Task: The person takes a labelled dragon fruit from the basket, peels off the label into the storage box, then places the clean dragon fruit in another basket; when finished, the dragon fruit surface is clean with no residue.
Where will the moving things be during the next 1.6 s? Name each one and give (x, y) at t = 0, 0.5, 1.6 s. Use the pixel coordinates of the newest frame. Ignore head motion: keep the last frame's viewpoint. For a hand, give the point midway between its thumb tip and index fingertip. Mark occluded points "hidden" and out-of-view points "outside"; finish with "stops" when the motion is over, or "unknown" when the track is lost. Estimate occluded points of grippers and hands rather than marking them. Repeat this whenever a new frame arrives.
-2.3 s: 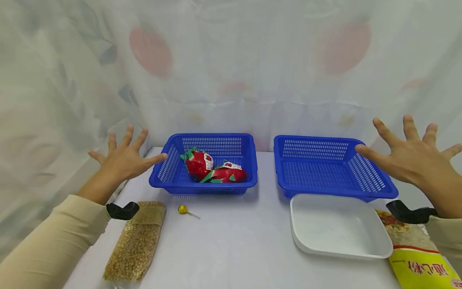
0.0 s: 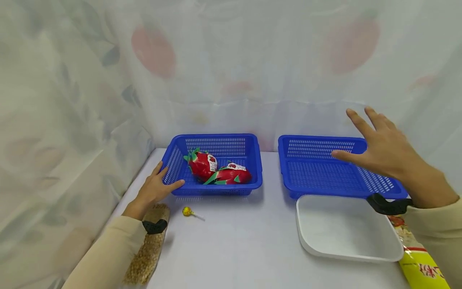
right hand: (340, 132) (310, 127) (242, 143)

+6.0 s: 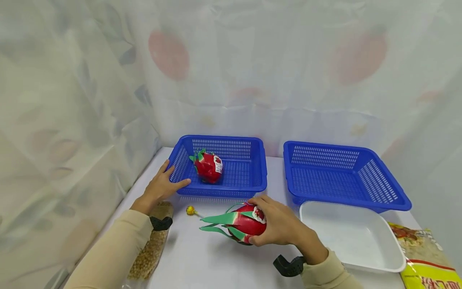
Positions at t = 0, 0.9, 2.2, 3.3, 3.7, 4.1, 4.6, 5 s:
red dragon fruit with long green leaves: (244, 224) (245, 237) (247, 237) stops
white and red fruit label sticker: (259, 214) (257, 230) (258, 230) (258, 230) (256, 230) (255, 232) (251, 231) (254, 229)
left hand: (174, 172) (174, 172) (194, 182) (239, 225) (245, 235) (245, 234) (245, 238) (245, 239)
right hand: (242, 222) (240, 237) (244, 234) (245, 234) (245, 234) (244, 231) (240, 224) (242, 229)

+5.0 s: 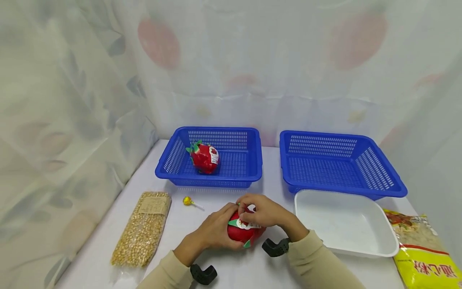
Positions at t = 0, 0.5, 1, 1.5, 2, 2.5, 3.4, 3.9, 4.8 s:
white and red fruit label sticker: (248, 218) (252, 217) (265, 194) (295, 195) (312, 207) (307, 215) (307, 220) stops
right hand: (236, 218) (240, 214) (262, 187) (296, 188) (313, 202) (307, 211) (305, 220) (304, 221) (314, 213)

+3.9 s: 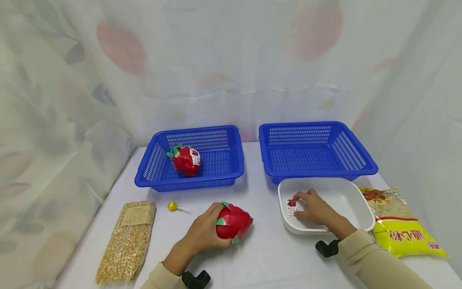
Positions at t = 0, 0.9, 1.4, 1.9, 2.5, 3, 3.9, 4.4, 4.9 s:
red dragon fruit with long green leaves: (233, 222) (233, 222) (233, 223) (233, 222) (233, 222) (234, 222) (249, 171) (271, 143) (290, 143)
left hand: (226, 225) (226, 226) (226, 226) (225, 226) (226, 227) (226, 228) (242, 175) (263, 145) (285, 143)
right hand: (289, 210) (297, 201) (324, 177) (362, 152) (366, 156) (358, 168) stops

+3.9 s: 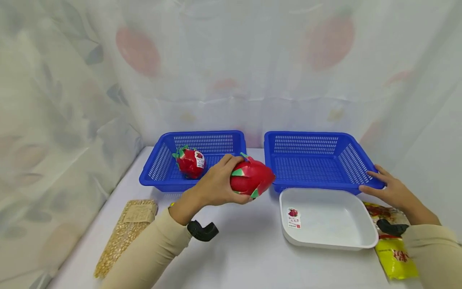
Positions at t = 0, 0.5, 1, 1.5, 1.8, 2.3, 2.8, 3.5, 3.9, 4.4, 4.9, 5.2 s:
red dragon fruit with long green leaves: (251, 177) (275, 150) (294, 151) (325, 160) (326, 167) (329, 173) (320, 167) (320, 172) stops
left hand: (244, 180) (267, 152) (289, 151) (320, 160) (321, 168) (319, 174) (309, 167) (293, 158) (282, 152) (250, 145) (221, 145) (199, 147)

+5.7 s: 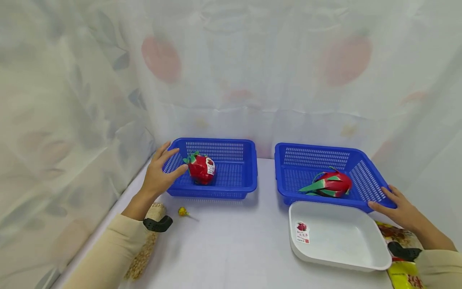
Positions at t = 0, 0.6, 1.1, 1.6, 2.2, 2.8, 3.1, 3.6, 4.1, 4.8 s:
left hand: (176, 158) (162, 170) (162, 174) stops
right hand: (377, 195) (376, 195) (383, 184) (365, 162) (294, 138) (230, 137) (215, 143) (205, 153) (202, 160) (196, 163)

